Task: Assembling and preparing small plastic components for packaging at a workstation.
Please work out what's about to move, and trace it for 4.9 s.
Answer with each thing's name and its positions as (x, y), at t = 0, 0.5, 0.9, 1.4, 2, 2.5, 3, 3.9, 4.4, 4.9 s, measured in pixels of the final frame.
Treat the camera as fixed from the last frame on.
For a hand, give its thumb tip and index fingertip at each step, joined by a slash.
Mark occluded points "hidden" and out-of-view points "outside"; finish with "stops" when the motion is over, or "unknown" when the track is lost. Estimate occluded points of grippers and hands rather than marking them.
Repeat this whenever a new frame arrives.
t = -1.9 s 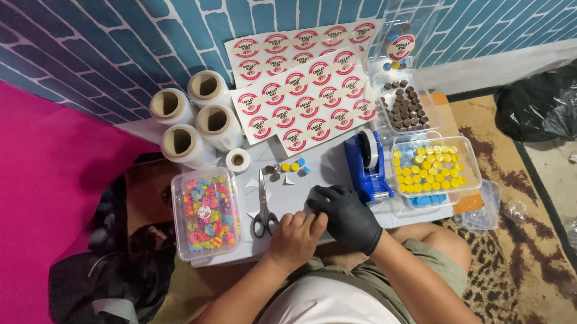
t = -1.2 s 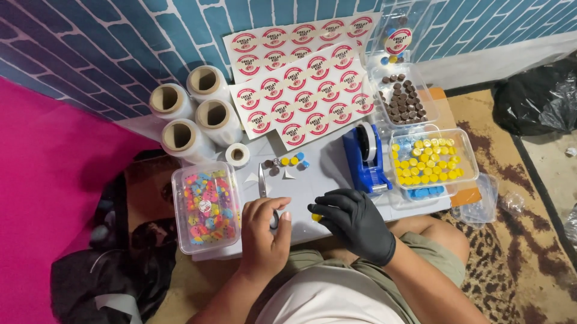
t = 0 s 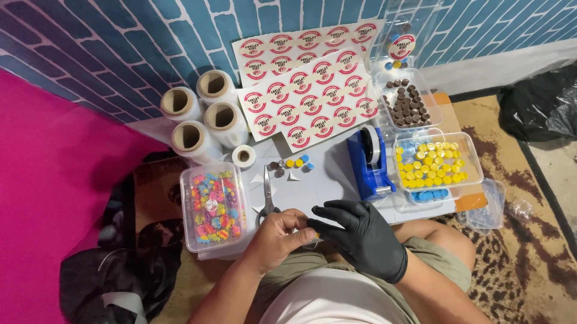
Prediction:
small yellow wrapped candy: (318, 235) (308, 223) (310, 223) (310, 223) (309, 222) (311, 219) (312, 220) (314, 223) (318, 225) (313, 225)
left hand: (316, 233)/(317, 233) (307, 225)/(306, 230) (308, 226)/(307, 230) (308, 226)/(306, 224) (307, 225)/(306, 225) (309, 223)/(307, 225) (312, 221)/(313, 229) (312, 226)/(308, 235) (319, 228)/(318, 236) (308, 221)/(310, 227)
right hand: (329, 236)/(312, 226) (328, 218)/(320, 197) (319, 226)/(315, 221) (318, 220)/(314, 214) (326, 214)/(316, 206) (318, 221)/(320, 217) (322, 228)/(315, 216) (317, 222)/(309, 216) (319, 224)/(315, 219) (332, 221)/(327, 201)

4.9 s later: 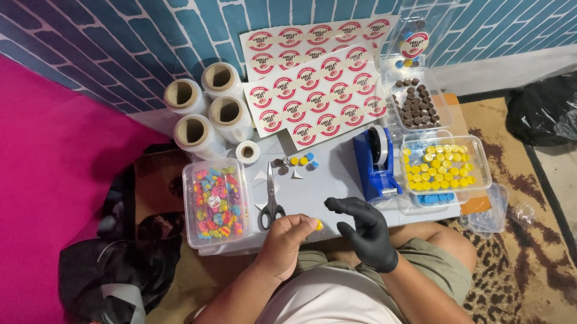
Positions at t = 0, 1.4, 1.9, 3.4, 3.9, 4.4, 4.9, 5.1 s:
small yellow wrapped candy: (318, 225) hidden (329, 239) (324, 236) (331, 243) (331, 247) (330, 246) (328, 242)
left hand: (314, 221)/(315, 227) (321, 231)/(320, 241) (333, 244)/(326, 248) (320, 231)/(318, 236) (325, 237)/(331, 244) (328, 245)/(327, 246) (326, 247)/(330, 246) (326, 242)/(326, 246)
right hand: (338, 222)/(334, 202) (328, 235)/(327, 234) (331, 240)/(330, 229) (319, 242)/(324, 224) (335, 242)/(330, 232) (334, 243)/(325, 235) (334, 254)/(348, 228) (337, 253)/(334, 245)

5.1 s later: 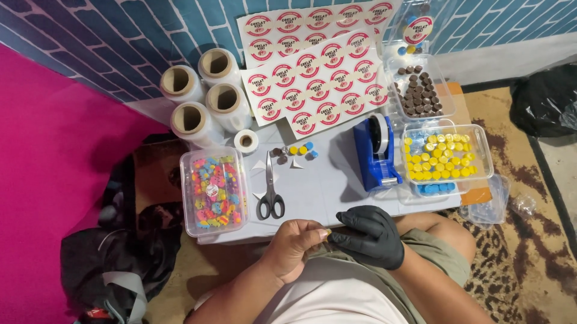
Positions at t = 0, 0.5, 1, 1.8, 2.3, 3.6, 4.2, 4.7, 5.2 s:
left hand: (325, 233)/(325, 237) (327, 233)/(327, 234) (335, 245)/(329, 239) (324, 232)/(325, 237) (324, 228)/(319, 238) (323, 234)/(326, 238) (324, 235)/(332, 235) (320, 231)/(329, 237) (324, 234)/(321, 241)
right hand: (336, 243)/(333, 235) (332, 238)/(337, 238) (328, 235)/(339, 225) (326, 237)/(322, 222) (326, 238)/(327, 210) (325, 234)/(317, 225) (320, 242)/(319, 227) (327, 241)/(320, 230) (325, 241)/(322, 226)

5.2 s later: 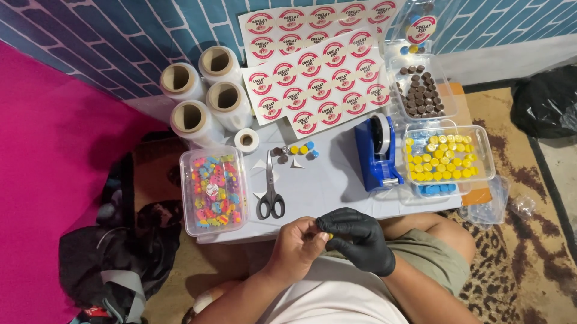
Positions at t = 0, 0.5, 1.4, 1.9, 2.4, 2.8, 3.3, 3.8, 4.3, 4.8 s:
small yellow wrapped candy: (329, 237) (329, 235) (326, 229) (330, 238) (332, 255) (319, 230) (321, 216) stops
left hand: (326, 234)/(322, 241) (327, 235)/(332, 233) (324, 227)/(325, 230) (317, 235)/(327, 239) (330, 254)/(345, 246) (315, 231)/(326, 231) (318, 215)/(330, 216) stops
right hand: (326, 241)/(323, 226) (324, 242)/(322, 224) (326, 234)/(329, 210) (325, 247)/(328, 228) (328, 262)/(327, 242) (378, 220)/(376, 207) (388, 195)/(404, 179) (381, 192)/(399, 178) (382, 189)/(387, 174) (385, 183)/(382, 179)

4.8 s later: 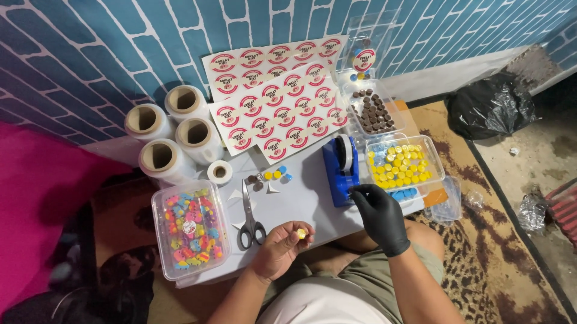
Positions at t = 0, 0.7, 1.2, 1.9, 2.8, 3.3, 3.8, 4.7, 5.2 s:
small yellow wrapped candy: (301, 233) (302, 234) (302, 235) (305, 235) (304, 235) (304, 239) (308, 249) (312, 248) (315, 251)
piece of clear tape: hidden hidden hidden (354, 201) (343, 215) (327, 246) (316, 251) (316, 250) hidden
left hand: (297, 234)/(308, 233) (298, 234)/(309, 233) (299, 235)/(311, 234) (300, 235)/(309, 236) (300, 234)/(310, 235) (301, 242)/(309, 238) (311, 255)/(312, 245) (312, 256)/(313, 245) (314, 259)/(315, 248)
right hand: (354, 193)/(351, 191) (361, 191)/(360, 188) (355, 196)/(378, 167) (362, 201)/(378, 205) (351, 210)/(355, 208) (333, 245)/(352, 244) (326, 255)/(345, 247) (326, 252)/(340, 257) (326, 252)/(338, 255)

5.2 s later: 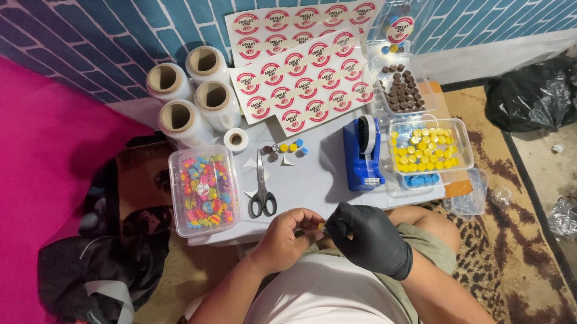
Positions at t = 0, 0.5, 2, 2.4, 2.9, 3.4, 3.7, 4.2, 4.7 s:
small yellow wrapped candy: (321, 227) (321, 226) hidden (322, 225) (330, 229) (319, 227) (312, 223) (302, 178) (286, 158)
left hand: (320, 235)/(322, 224) (321, 233)/(321, 224) (318, 227)/(322, 234) (320, 224)/(326, 228) (322, 231)/(336, 233) (311, 229)/(314, 241) (307, 224)/(307, 238) (288, 205)/(286, 195) (284, 205)/(283, 195)
right hand: (332, 229)/(344, 233) (333, 223)/(351, 228) (327, 232)/(317, 218) (329, 235)/(324, 198) (331, 229)/(323, 227) (316, 235)/(311, 211) (312, 233)/(312, 210) (303, 182)/(302, 171) (295, 163)/(290, 156)

